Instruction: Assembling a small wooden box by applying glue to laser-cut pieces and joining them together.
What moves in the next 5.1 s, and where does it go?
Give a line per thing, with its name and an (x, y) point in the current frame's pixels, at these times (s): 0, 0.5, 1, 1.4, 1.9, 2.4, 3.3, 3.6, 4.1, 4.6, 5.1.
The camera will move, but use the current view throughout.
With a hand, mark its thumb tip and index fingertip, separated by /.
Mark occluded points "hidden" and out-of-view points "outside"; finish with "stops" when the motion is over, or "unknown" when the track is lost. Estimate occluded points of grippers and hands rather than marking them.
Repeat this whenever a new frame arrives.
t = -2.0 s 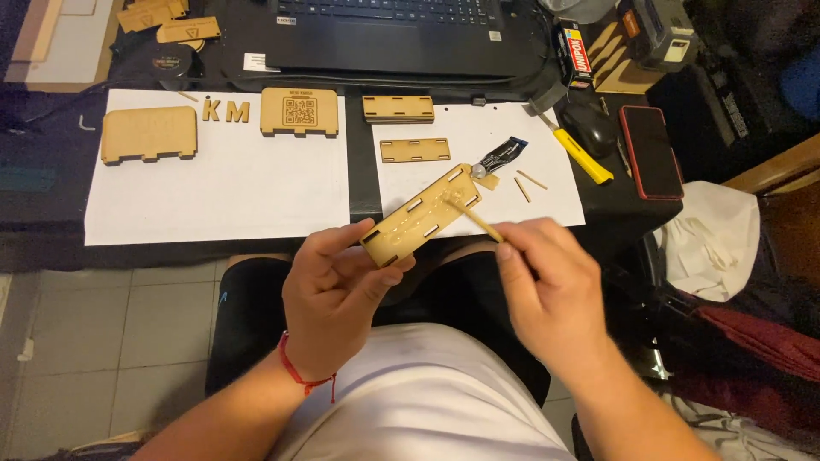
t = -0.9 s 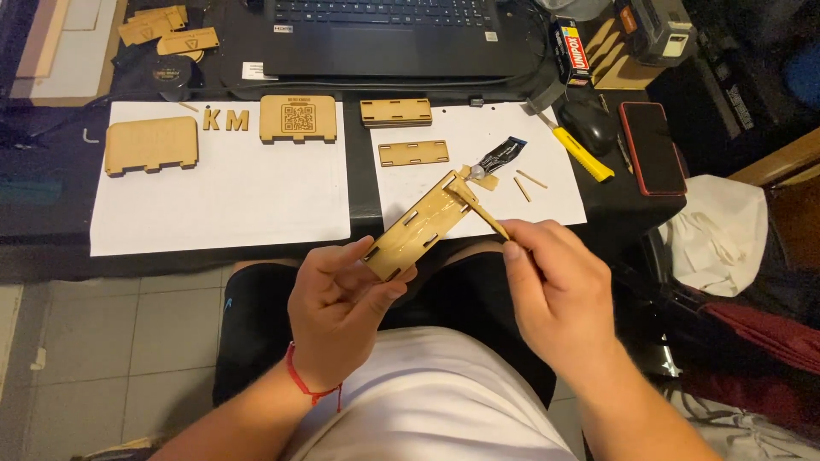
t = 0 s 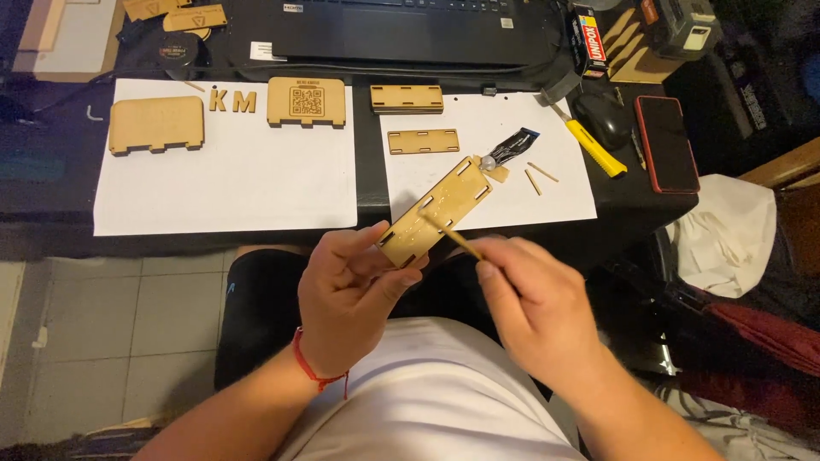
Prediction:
slotted rectangular wooden panel: (436, 211) (437, 212) (435, 214) (441, 219) (439, 219) (446, 225) (450, 211) (454, 210) (435, 211) (434, 214) (433, 218)
thin wooden glue spreader stick: (452, 234) (460, 225) (470, 229) (458, 215) (466, 214) (495, 219) (448, 202) (447, 221) (499, 209) stops
left hand: (412, 278)/(384, 237) (413, 277)/(387, 235) (411, 277)/(387, 237) (419, 281)/(391, 239) (416, 281)/(388, 240) (419, 284)/(400, 255) (414, 267)/(414, 255) (419, 268)/(416, 253) (414, 274)/(385, 231) (409, 280)/(381, 237) (403, 282)/(379, 237)
right hand: (485, 265)/(466, 251) (496, 254)/(483, 236) (507, 252)/(491, 233) (499, 248)/(485, 230) (501, 247)/(490, 231) (529, 246)/(511, 231) (498, 239)/(487, 221) (502, 260)/(479, 237) (532, 234)/(522, 215) (543, 227)/(528, 221) (546, 226)/(536, 220)

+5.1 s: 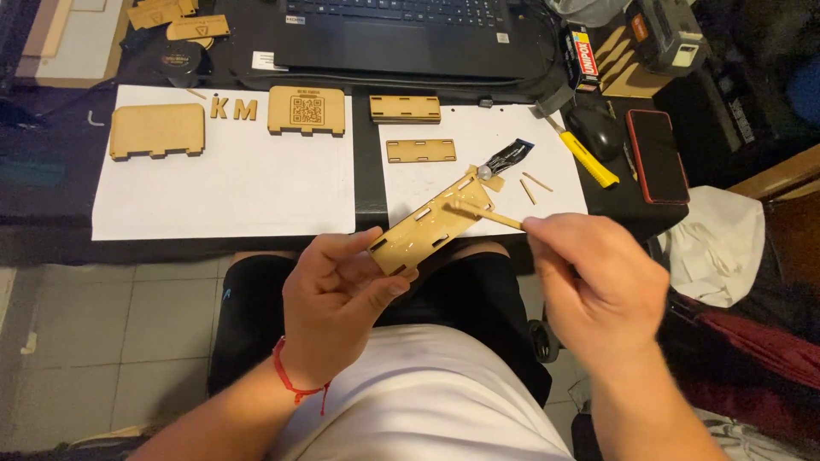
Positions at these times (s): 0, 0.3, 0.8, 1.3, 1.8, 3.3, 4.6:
slotted rectangular wooden panel: (430, 225) (428, 241) (435, 255) (432, 255) (433, 252) (432, 203) (445, 209)
thin wooden glue spreader stick: (491, 215) (491, 237) (498, 232) (512, 219) (510, 242) (491, 238) (491, 260)
left hand: (400, 288)/(377, 243) (379, 275)/(374, 231) (374, 280)/(379, 232) (370, 283)/(376, 231) (374, 276)/(377, 226) (349, 186)/(403, 143) (396, 125)/(483, 140)
right hand: (540, 234)/(531, 228) (550, 235)/(529, 231) (559, 223)/(537, 228) (571, 216)/(558, 220) (572, 238)/(552, 237) (549, 233)/(528, 233) (546, 260)/(517, 256)

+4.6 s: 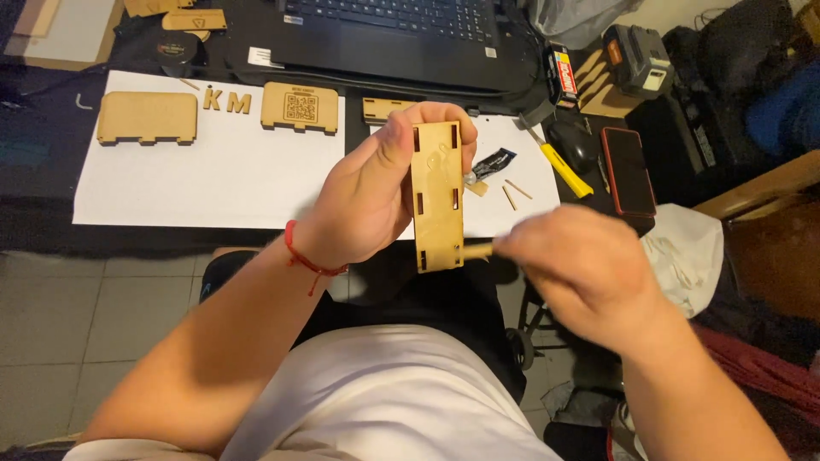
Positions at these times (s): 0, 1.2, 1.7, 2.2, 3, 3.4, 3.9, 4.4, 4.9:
slotted rectangular wooden panel: (438, 197) (433, 173) (435, 173) (429, 174) (436, 184) (451, 179) (466, 190) (465, 197) (458, 197)
thin wooden glue spreader stick: (477, 251) (491, 234) (457, 253) (472, 259) (480, 236) (498, 233) (500, 225) (512, 218) (490, 232)
left hand: (399, 116)/(475, 138) (373, 107)/(443, 112) (368, 117)/(435, 105) (357, 108)/(428, 106) (368, 127)/(434, 113) (371, 162)/(411, 117) (421, 258)/(397, 189) (413, 269)/(394, 199) (403, 261)/(386, 196)
right hand: (527, 253)/(501, 248) (537, 259)/(523, 252) (501, 281)/(494, 270) (518, 287)/(509, 274) (524, 263)/(518, 257) (537, 260)/(530, 254) (533, 259)/(528, 245) (539, 251)/(539, 243) (532, 257)/(528, 248)

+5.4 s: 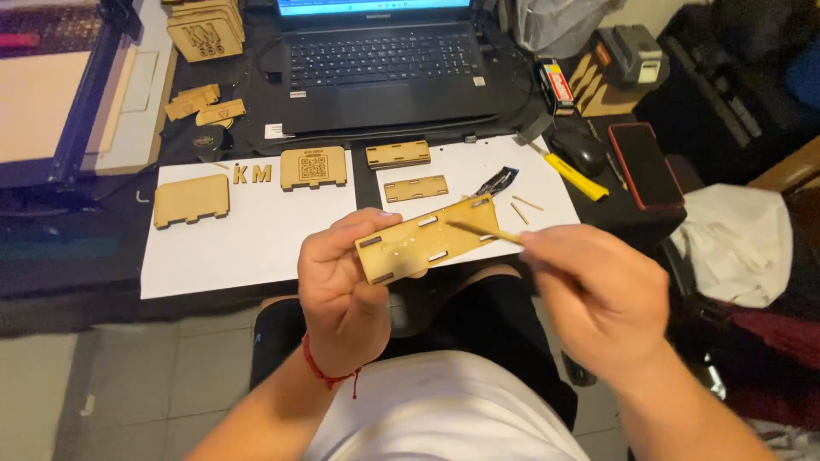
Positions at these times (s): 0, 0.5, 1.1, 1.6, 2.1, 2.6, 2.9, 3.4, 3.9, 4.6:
slotted rectangular wooden panel: (428, 239) (426, 235) (432, 218) (420, 215) (423, 217) (426, 226) (432, 227) (424, 222) stops
thin wooden glue spreader stick: (489, 232) (458, 269) (434, 261) (458, 247) (425, 254) (442, 253) (419, 276) (442, 233) (427, 254) (425, 263)
left hand: (372, 292)/(362, 232) (372, 289)/(360, 229) (411, 289)/(373, 234) (401, 285)/(361, 237) (405, 290)/(365, 236) (406, 295)/(369, 239) (409, 295)/(374, 241) (409, 298)/(363, 247) (404, 296)/(360, 253) (391, 291)/(354, 242)
right hand: (541, 255)/(527, 246) (518, 290)/(496, 281) (488, 290)/(474, 281) (503, 273)/(495, 266) (479, 285)/(465, 275) (505, 265)/(479, 262) (485, 293)/(461, 281) (492, 262)/(479, 250) (481, 285)/(464, 274) (489, 285)/(467, 276)

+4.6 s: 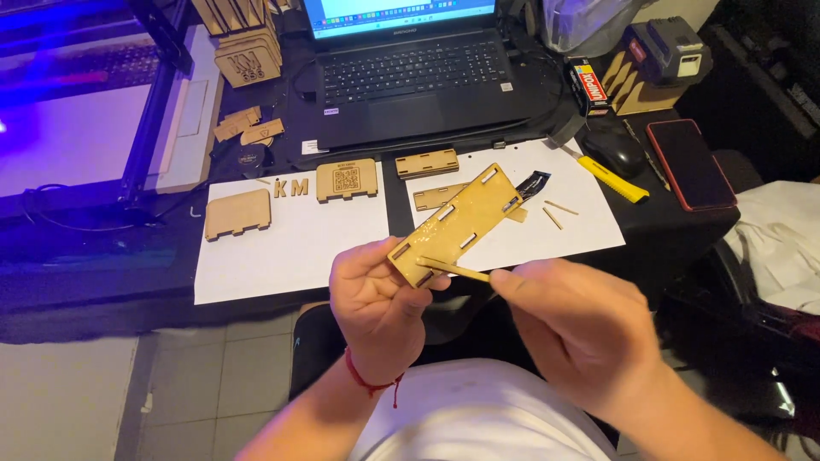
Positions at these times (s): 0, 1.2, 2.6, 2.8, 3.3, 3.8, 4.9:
slotted rectangular wooden panel: (456, 225) (457, 220) (470, 221) (468, 217) (465, 216) (476, 226) (491, 246)
thin wooden glue spreader stick: (455, 269) (445, 267) (455, 264) (452, 252) (453, 250) (454, 257) (468, 269)
left hand: (423, 297)/(386, 250) (432, 293)/(395, 245) (447, 296)/(408, 244) (449, 290)/(407, 244) (444, 290)/(403, 245) (449, 290)/(410, 237) (452, 302)/(422, 247)
right hand: (519, 291)/(496, 282) (504, 292)/(481, 283) (524, 273)/(500, 270) (519, 269)/(496, 259) (512, 286)/(490, 272) (516, 286)/(493, 272) (529, 293)/(504, 285)

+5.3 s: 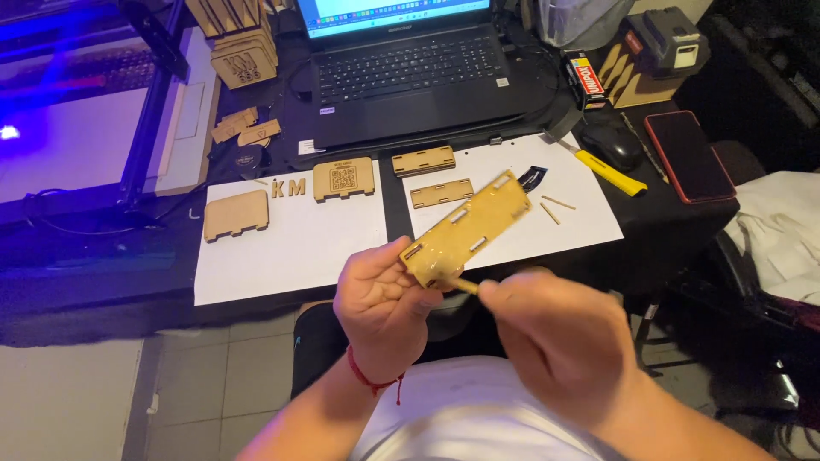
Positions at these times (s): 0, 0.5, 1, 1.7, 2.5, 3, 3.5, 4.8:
slotted rectangular wooden panel: (465, 230) (468, 235) (462, 227) (450, 228) (460, 210) (451, 224) (456, 240) (424, 272)
thin wooden glue spreader stick: (460, 283) (463, 272) (452, 278) (486, 245) (472, 215) (506, 239) (519, 204) (517, 269)
left hand: (434, 300)/(398, 246) (436, 307)/(401, 258) (439, 307)/(396, 257) (416, 301)/(381, 253) (406, 252)/(416, 230) (435, 289)/(419, 246) (446, 304)/(430, 269) (363, 316)/(354, 265)
right hand: (509, 310)/(483, 297) (523, 299)/(496, 288) (517, 307)/(494, 293) (535, 262)/(513, 258) (515, 243)/(500, 243) (553, 264)/(537, 245) (562, 236)/(550, 216) (592, 247)/(552, 245)

